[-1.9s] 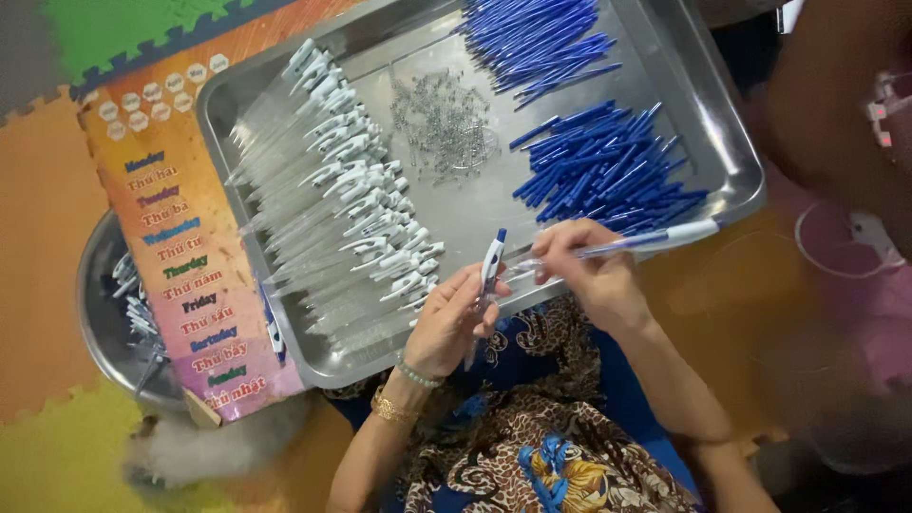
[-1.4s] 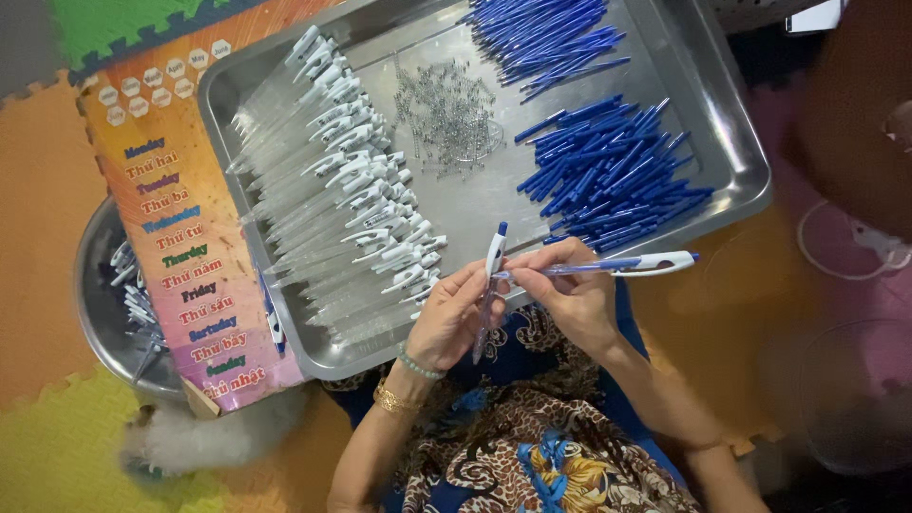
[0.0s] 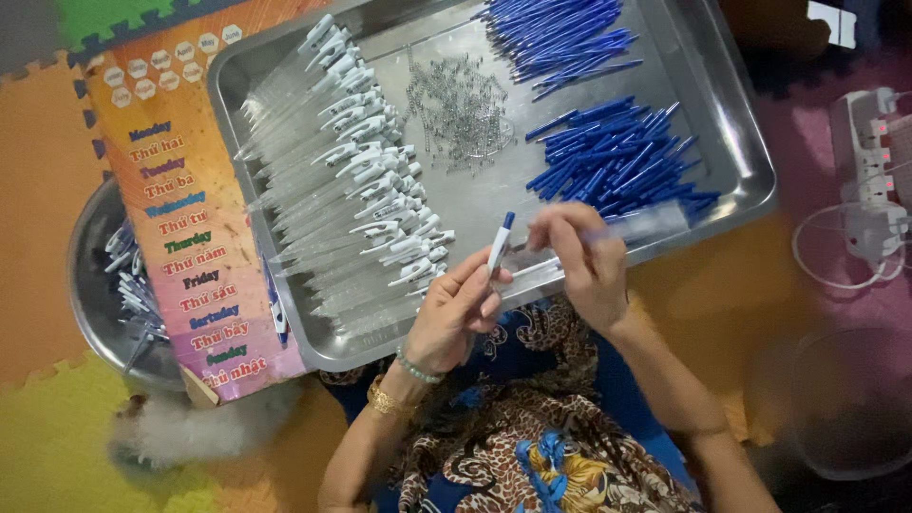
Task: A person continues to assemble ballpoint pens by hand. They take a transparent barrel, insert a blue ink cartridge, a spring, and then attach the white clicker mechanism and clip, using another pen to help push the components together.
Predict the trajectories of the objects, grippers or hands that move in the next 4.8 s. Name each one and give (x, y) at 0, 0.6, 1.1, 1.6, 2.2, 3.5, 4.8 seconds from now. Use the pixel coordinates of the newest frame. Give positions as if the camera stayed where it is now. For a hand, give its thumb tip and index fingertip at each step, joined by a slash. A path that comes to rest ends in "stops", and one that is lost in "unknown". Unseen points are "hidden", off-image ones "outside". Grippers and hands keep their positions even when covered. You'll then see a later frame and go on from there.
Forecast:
clear pen with white clip: (489, 275) (480, 291) (481, 294) (476, 300) (471, 310) (477, 297) hidden
assembled blue and white pen: (616, 232) (561, 137) (547, 144) (539, 149) (669, 110) (583, 110) outside
thin blue ink cartridge: hidden hidden hidden hidden (500, 250) (537, 205) (601, 70)
left hand: (486, 269)/(501, 245) (477, 281)/(495, 252) (486, 276)/(510, 249) (486, 264)/(503, 245) (483, 262)/(503, 247) (501, 254)/(515, 228) (425, 85)/(425, 112)
right hand: (552, 222)/(535, 226) (529, 165)/(526, 194) (517, 177)/(513, 197) (515, 183)/(514, 198) (626, 122)/(640, 127) (562, 146)/(569, 167) (643, 2)/(632, 27)

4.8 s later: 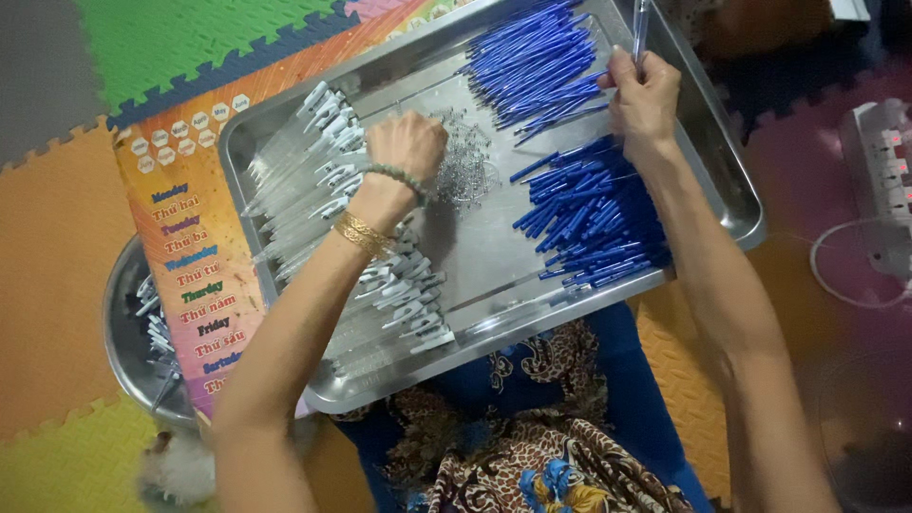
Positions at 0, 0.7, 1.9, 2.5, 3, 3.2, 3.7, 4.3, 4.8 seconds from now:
assembled blue and white pen: (640, 31) (641, 32) (612, 62) (633, 53) (641, 78) (639, 82) (600, 90) (529, 314) (518, 262)
clear pen with white clip: (277, 346) (277, 346) (277, 346) (277, 346) (277, 346) (276, 332) (233, 328) (431, 294) (458, 300)
blue plastic plunger tube: hidden hidden hidden hidden hidden hidden hidden (509, 286) (501, 255)
left hand: (416, 135)/(417, 161) (345, 128)/(346, 115) (329, 99)/(328, 92) (203, 128)/(205, 115) (283, 316)/(260, 281) (281, 315)/(262, 280) (241, 308)/(229, 271) (405, 291)/(418, 258) (471, 319)/(486, 284)
right hand: (615, 49)/(607, 72) (618, 52)/(612, 61) (595, 93)/(590, 109) (621, 74)/(610, 97) (649, 64)/(620, 102) (646, 65)/(618, 102) (570, 134)/(567, 136) (457, 303)/(469, 289) (473, 280)/(470, 280)

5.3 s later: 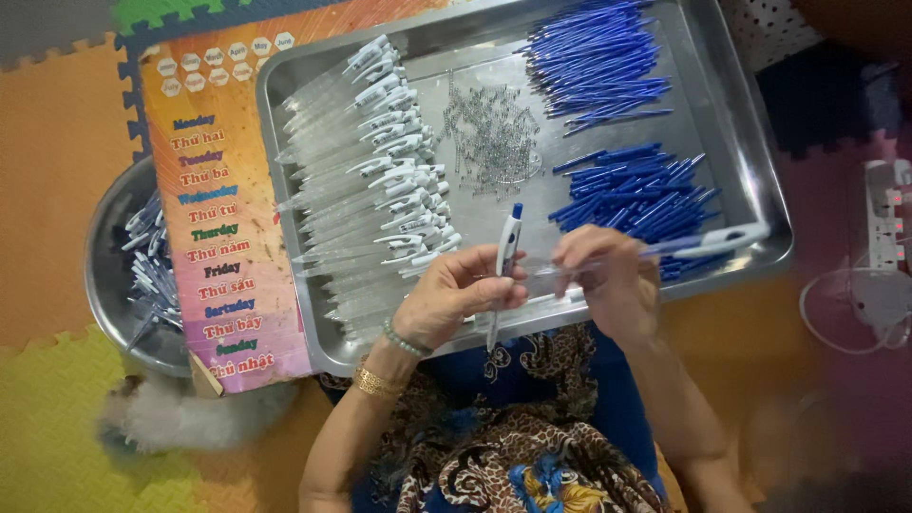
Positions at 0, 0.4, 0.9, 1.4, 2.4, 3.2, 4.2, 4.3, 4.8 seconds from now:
assembled blue and white pen: (658, 251) (630, 271) (624, 285) (596, 342) (690, 194) (742, 184) (627, 160) (646, 155) (711, 121)
clear pen with white clip: (503, 278) (501, 279) (504, 284) (500, 284) (489, 296) (488, 277) (464, 195) (464, 199) (459, 188)
blue plastic plunger tube: (516, 211) (517, 214) (517, 217) (520, 210) (603, 211) hidden hidden hidden hidden
thin blue ink cartridge: hidden hidden hidden hidden hidden hidden (530, 184) (543, 180) (593, 152)
left hand: (510, 284)/(522, 254) (512, 285)/(521, 253) (518, 288)/(525, 250) (512, 284)/(518, 248) (497, 302)/(514, 270) (499, 279)/(515, 245) (449, 208)/(474, 190) (453, 211)/(479, 182) (467, 195)/(488, 161)
right hand: (636, 248)/(573, 265) (529, 268)/(546, 263) (523, 272)/(542, 267) (522, 287)/(524, 296) (627, 169)/(605, 196) (693, 184)/(688, 176) (570, 175)/(558, 168) (588, 168)/(578, 160) (646, 137)/(636, 133)

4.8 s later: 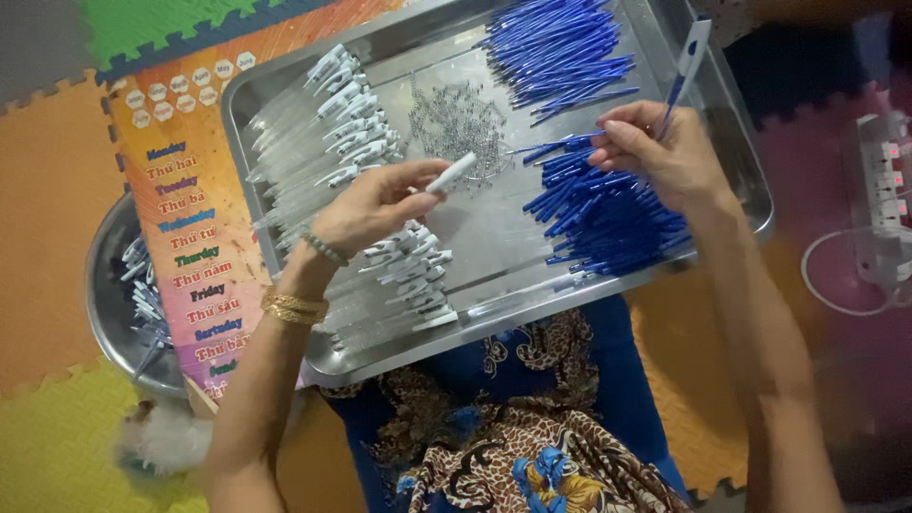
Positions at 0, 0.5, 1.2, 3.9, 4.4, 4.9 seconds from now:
assembled blue and white pen: (673, 100) (640, 99) (663, 37) hidden hidden hidden
clear pen with white clip: (420, 195) (471, 158) (453, 141) hidden hidden hidden
thin blue ink cartridge: (559, 143) (543, 145) (583, 100) hidden hidden hidden
left hand: (434, 199)/(452, 164) (495, 163)/(495, 149) (460, 140)/(461, 139) (287, 336)/(267, 287) (222, 297)/(200, 312) (256, 315)/(236, 292)
right hand: (609, 123)/(600, 118) (579, 125)/(574, 122) (621, 53)/(618, 43) (647, 480)/(646, 473) (617, 335)/(551, 332) (622, 291)/(593, 338)

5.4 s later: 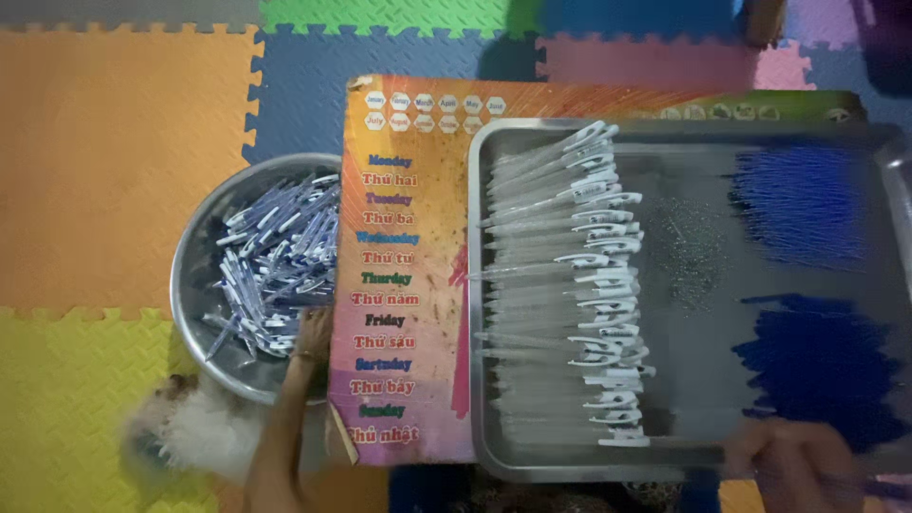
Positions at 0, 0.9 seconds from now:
left hand: (343, 321)/(349, 300) (222, 268)/(186, 266)
right hand: (785, 443)/(751, 445) (790, 415)/(777, 386)

